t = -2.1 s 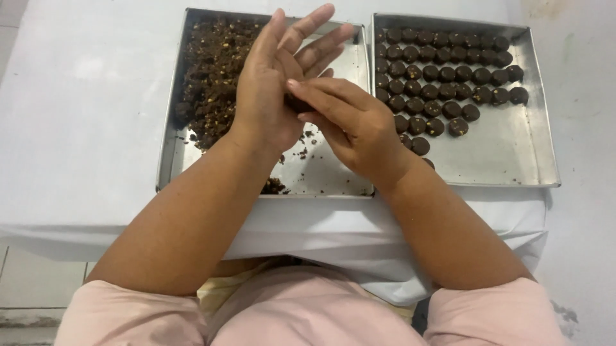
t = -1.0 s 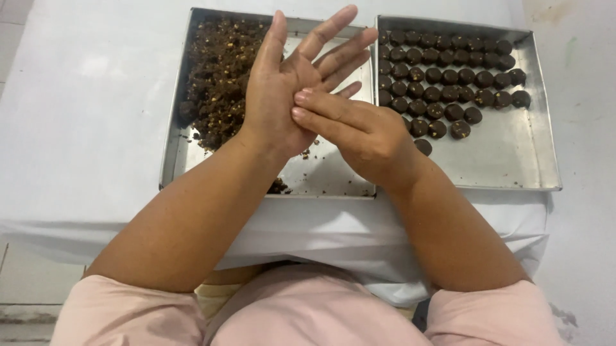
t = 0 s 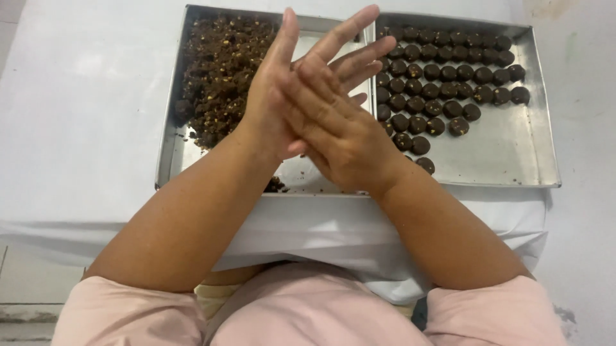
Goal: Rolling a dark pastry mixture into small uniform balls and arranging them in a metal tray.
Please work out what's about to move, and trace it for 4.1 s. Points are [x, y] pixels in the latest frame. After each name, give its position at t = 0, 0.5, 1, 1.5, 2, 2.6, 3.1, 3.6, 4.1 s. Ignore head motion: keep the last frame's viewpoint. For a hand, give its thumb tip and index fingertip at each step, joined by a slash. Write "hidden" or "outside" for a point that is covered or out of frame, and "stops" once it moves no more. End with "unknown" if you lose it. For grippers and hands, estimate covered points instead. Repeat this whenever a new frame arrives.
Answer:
dark pastry ball: hidden hidden [303, 84] hidden hidden [297, 92] [298, 96] [302, 104] [306, 110]
left hand: [283, 11]/[372, 14] [278, 9]/[370, 7] [265, 6]/outside [243, 3]/outside [240, 5]/outside [248, 1]/outside [253, 8]/outside [270, 15]/[355, 9] [260, 14]/outside
right hand: [291, 143]/[279, 102] [302, 118]/[303, 68] [308, 116]/[311, 68] [296, 155]/[282, 114] [308, 136]/[285, 93] [326, 117]/[305, 66] [325, 114]/[308, 62] [308, 120]/[308, 104] [304, 122]/[306, 97]

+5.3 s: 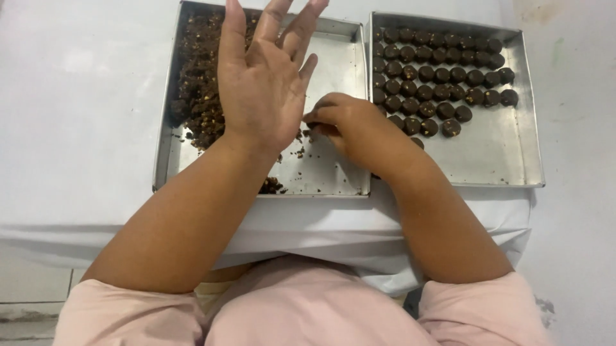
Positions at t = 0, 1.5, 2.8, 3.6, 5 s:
dark pastry ball: [314, 124] hidden [302, 111] [310, 109] hidden
left hand: [230, 14]/outside [247, 19]/outside [286, 27]/[353, 24] [275, 22]/[352, 21] [274, 1]/outside
right hand: [318, 131]/[303, 121] [304, 143]/[298, 146] [315, 113]/[303, 98] [315, 119]/[303, 95] [291, 129]/[277, 91]

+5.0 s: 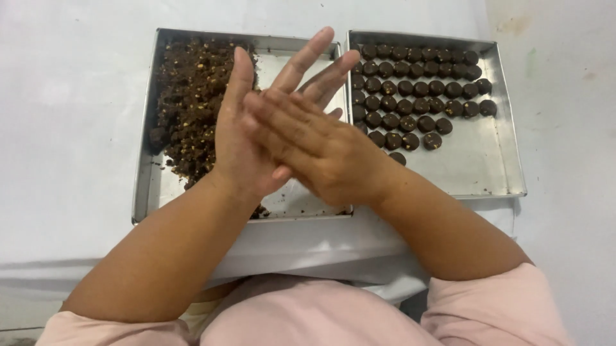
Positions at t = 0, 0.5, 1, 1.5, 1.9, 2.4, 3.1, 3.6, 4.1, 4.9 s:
left hand: [239, 48]/[330, 32] [205, 45]/[297, 13] [214, 48]/[301, 18] [236, 50]/[330, 38] [223, 45]/[308, 19] [226, 51]/[303, 25] [220, 46]/[305, 16] [235, 47]/[328, 31] [207, 41]/[294, 10] [227, 47]/[315, 22]
right hand: [269, 161]/[250, 129] [282, 159]/[272, 109] [268, 199]/[240, 169] [280, 153]/[269, 109] [284, 152]/[278, 97] [270, 210]/[255, 162] [274, 212]/[255, 164] [280, 160]/[270, 115] [282, 192]/[267, 144] [271, 185]/[255, 140]

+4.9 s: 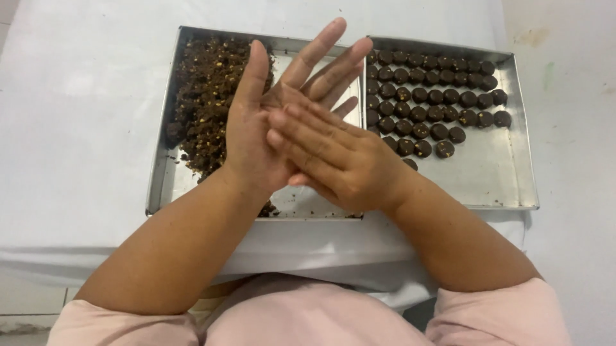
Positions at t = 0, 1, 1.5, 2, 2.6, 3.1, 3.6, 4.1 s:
dark pastry ball: hidden hidden [278, 127] [282, 132] [294, 142] [300, 136] [323, 124] [445, 159]
left hand: [255, 47]/[341, 26] [248, 45]/[331, 25] [246, 44]/[328, 20] [252, 45]/[338, 18] [263, 51]/[355, 32] [259, 54]/[345, 32] [240, 49]/[332, 24] [236, 53]/[310, 27]
right hand: [286, 184]/[274, 139] [296, 161]/[272, 122] [300, 163]/[283, 117] [305, 165]/[279, 121] [302, 154]/[296, 128] [299, 155]/[276, 136] [316, 137]/[313, 108] [438, 170]/[439, 151]

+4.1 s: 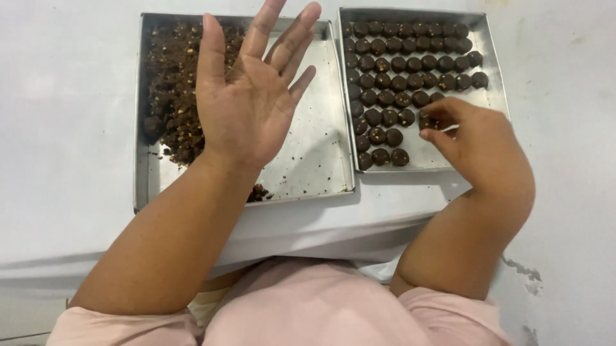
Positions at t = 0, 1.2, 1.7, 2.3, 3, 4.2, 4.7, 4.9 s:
dark pastry ball: [430, 121] [405, 132] stops
lump of dark pastry mixture: hidden hidden hidden hidden [298, 82] [307, 52] [312, 61] [315, 60]
left hand: [206, 25]/outside [172, 11]/outside [173, 13]/outside [188, 12]/outside [200, 26]/outside [300, 51]/[304, 27] [307, 57]/[316, 43] [308, 55]/[318, 45]
right hand: [425, 133]/[423, 114] [257, 165]/[263, 152] [275, 145]/[283, 146] [290, 126]/[299, 133] [286, 93]/[286, 80] [296, 75]/[309, 29] [328, 52]/[311, 43] [328, 50]/[314, 41]

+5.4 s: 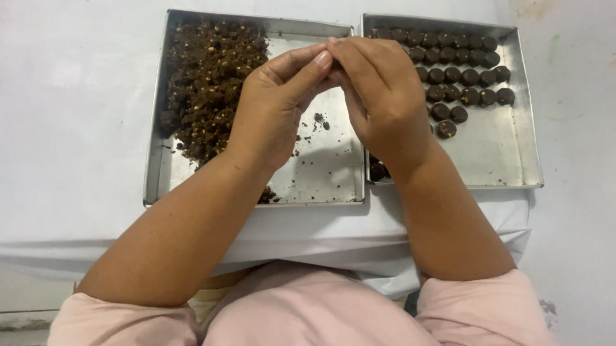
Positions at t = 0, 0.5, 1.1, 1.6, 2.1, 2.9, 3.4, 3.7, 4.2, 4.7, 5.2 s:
lump of dark pastry mixture: [334, 65] [340, 61] [332, 71] [289, 119] [348, 64] [322, 119] [326, 121] [328, 81] [282, 118] [281, 117] [283, 107]
left hand: [327, 62]/[335, 47] [328, 59]/[340, 49] [289, 41]/[315, 25] [268, 34]/[341, 29] [311, 56]/[352, 27] [272, 39]/[298, 6] [273, 40]/[300, 7] [269, 40]/[298, 9] [247, 31]/[314, 13] [251, 26]/[324, 8] [237, 24]/[311, 6]
right hand: [336, 63]/[332, 43] [340, 62]/[342, 44] [332, 86]/[325, 44] [299, 121]/[286, 111] [350, 72]/[355, 47] [336, 125]/[326, 124] [330, 126]/[327, 132] [321, 86]/[318, 70] [292, 124]/[283, 101] [291, 123]/[280, 104] [282, 123]/[277, 116]

